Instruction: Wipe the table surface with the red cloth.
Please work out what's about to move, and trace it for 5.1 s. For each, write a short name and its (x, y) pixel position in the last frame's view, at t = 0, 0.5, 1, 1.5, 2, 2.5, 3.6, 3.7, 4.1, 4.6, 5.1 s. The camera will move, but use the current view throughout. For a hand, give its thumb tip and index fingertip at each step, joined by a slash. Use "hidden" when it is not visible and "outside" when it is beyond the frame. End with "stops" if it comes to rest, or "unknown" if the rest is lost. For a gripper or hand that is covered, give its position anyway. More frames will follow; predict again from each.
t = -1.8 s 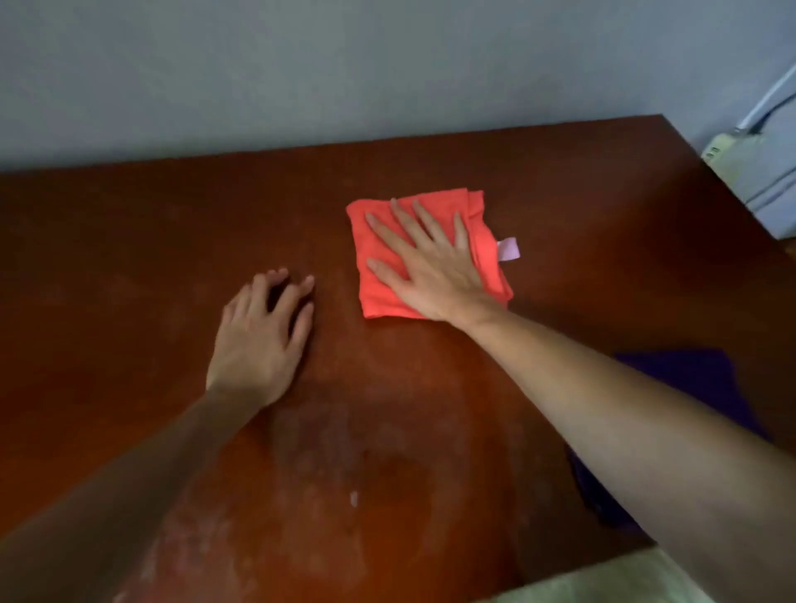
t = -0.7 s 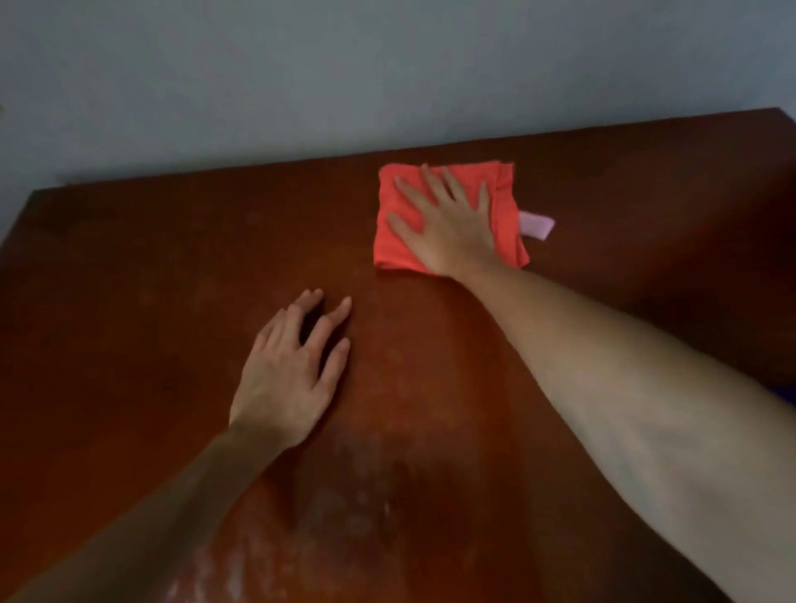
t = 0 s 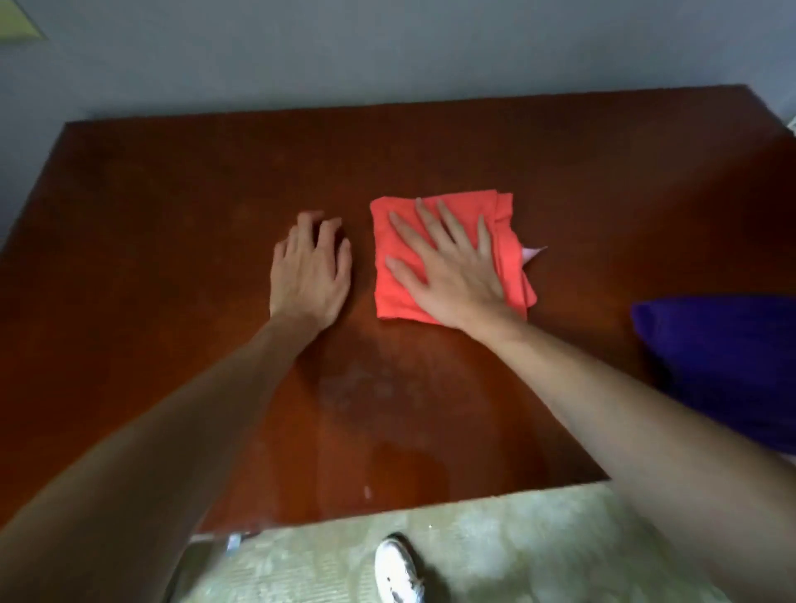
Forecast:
red cloth: (448, 257) (414, 371) (378, 153) (362, 161) (302, 439) (286, 239) (190, 446) (193, 447) (199, 294) (234, 135) (146, 292)
left hand: (343, 242)/(335, 226) (241, 295)/(231, 267) (241, 296)/(239, 265) (239, 294)/(237, 264) (194, 320)/(205, 293) (105, 308)/(115, 272) (80, 330)/(87, 299) (39, 353)/(45, 318) (13, 361)/(28, 320) (30, 361)/(44, 320) (3, 356)/(22, 320)
right hand: (394, 264)/(397, 219) (346, 375)/(351, 316) (328, 148)/(339, 117) (314, 169)/(319, 133) (226, 449)/(241, 377) (221, 239)/(241, 201) (112, 461)/(129, 387) (114, 464)/(131, 391) (128, 310)/(151, 260) (180, 132)/(198, 104) (70, 299)/(96, 247)

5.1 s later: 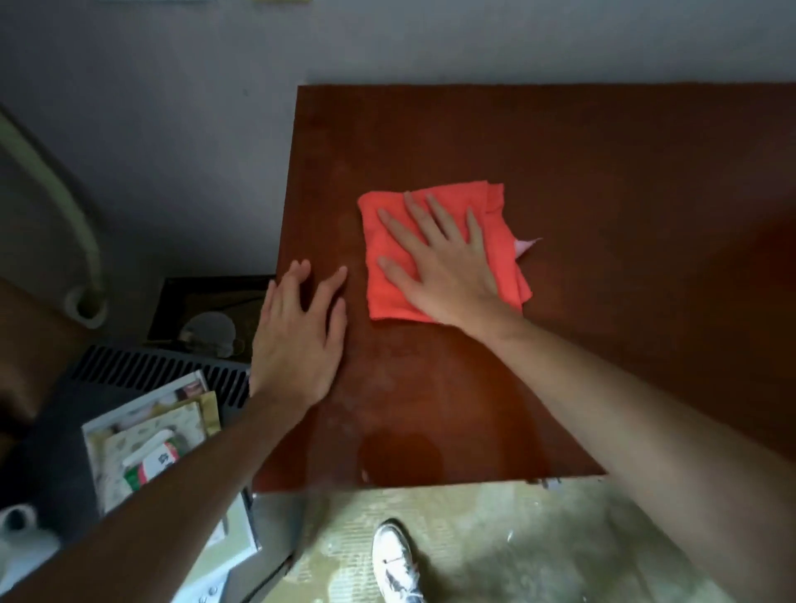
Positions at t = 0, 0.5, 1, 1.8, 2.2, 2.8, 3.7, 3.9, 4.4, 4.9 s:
red cloth: (440, 251) (425, 406) (374, 155) (334, 378) (341, 433) (319, 312) (349, 295) (334, 196) (343, 118) (486, 382)
left hand: (338, 301)/(336, 270) (306, 290)/(304, 272) (268, 234)/(280, 224) (253, 256)/(255, 257) (292, 397)/(272, 349) (257, 371)/(257, 345) (251, 278)/(254, 264) (260, 252)/(256, 231) (299, 259)/(297, 232) (358, 312)/(358, 291)
right hand: (385, 253)/(386, 206) (352, 419)/(354, 353) (319, 152)/(330, 121) (258, 384)/(270, 320) (328, 389)/(350, 286) (369, 363)/(366, 334) (284, 288)/(296, 235) (276, 191)/(290, 155) (297, 114)/(307, 84) (424, 387)/(427, 324)

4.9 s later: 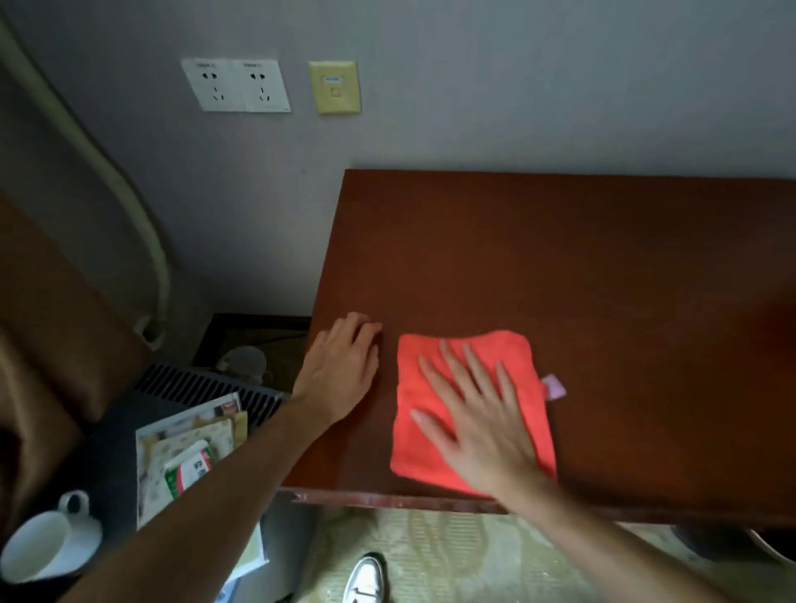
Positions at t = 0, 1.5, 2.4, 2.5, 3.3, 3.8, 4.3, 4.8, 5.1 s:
red cloth: (471, 412) (532, 340) (539, 206) (533, 195) (691, 463) (648, 270) (632, 208) outside outside
left hand: (373, 347)/(375, 330) (417, 353)/(403, 330) (494, 323)/(477, 305) (493, 323)/(476, 305) (501, 324)/(484, 311) (599, 332)/(567, 306) (600, 331)/(570, 304) (608, 328)/(577, 301) (649, 338)/(621, 316)
right hand: (420, 410)/(427, 360) (491, 344)/(486, 303) (504, 197)/(510, 176) (501, 183)/(506, 165) (636, 462)/(629, 400) (613, 247)/(620, 223) (601, 197)/(608, 176) (749, 423)/(738, 370) (767, 432)/(750, 378)

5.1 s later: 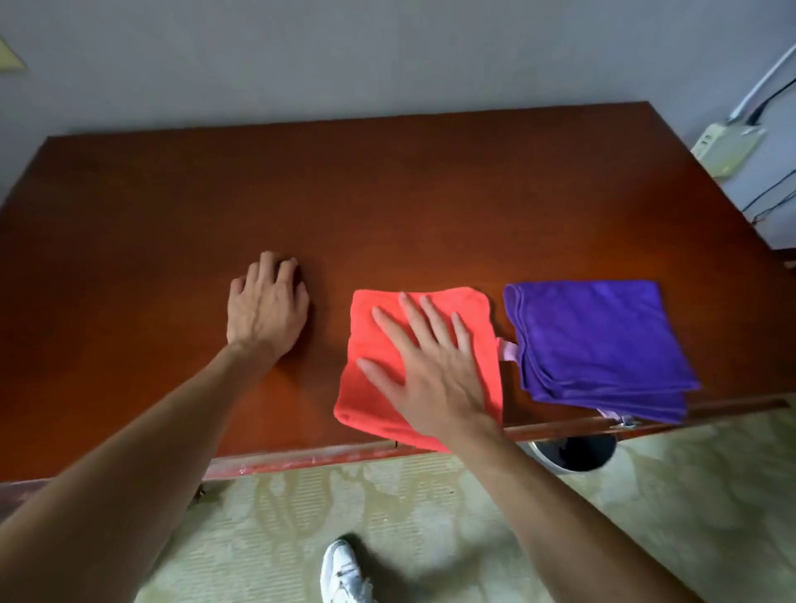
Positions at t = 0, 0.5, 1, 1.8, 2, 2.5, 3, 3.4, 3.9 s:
red cloth: (420, 366) (450, 176) (470, 164) (563, 191) (557, 145) (575, 150) (737, 279) (679, 186) (655, 161)
left hand: (298, 284)/(286, 266) (431, 233)/(398, 212) (443, 243)/(400, 214) (527, 229)/(485, 208) (530, 228)/(484, 205) (531, 228)/(486, 206) (544, 230)/(510, 215) (605, 230)/(568, 213) (608, 228)/(566, 214)
right hand: (366, 363)/(379, 312) (411, 165)/(424, 141) (434, 152)/(440, 128) (530, 181)/(526, 158) (524, 137)/(527, 116) (544, 139)/(546, 117) (697, 265)/(685, 233) (649, 169)/(641, 149) (624, 156)/(621, 132)

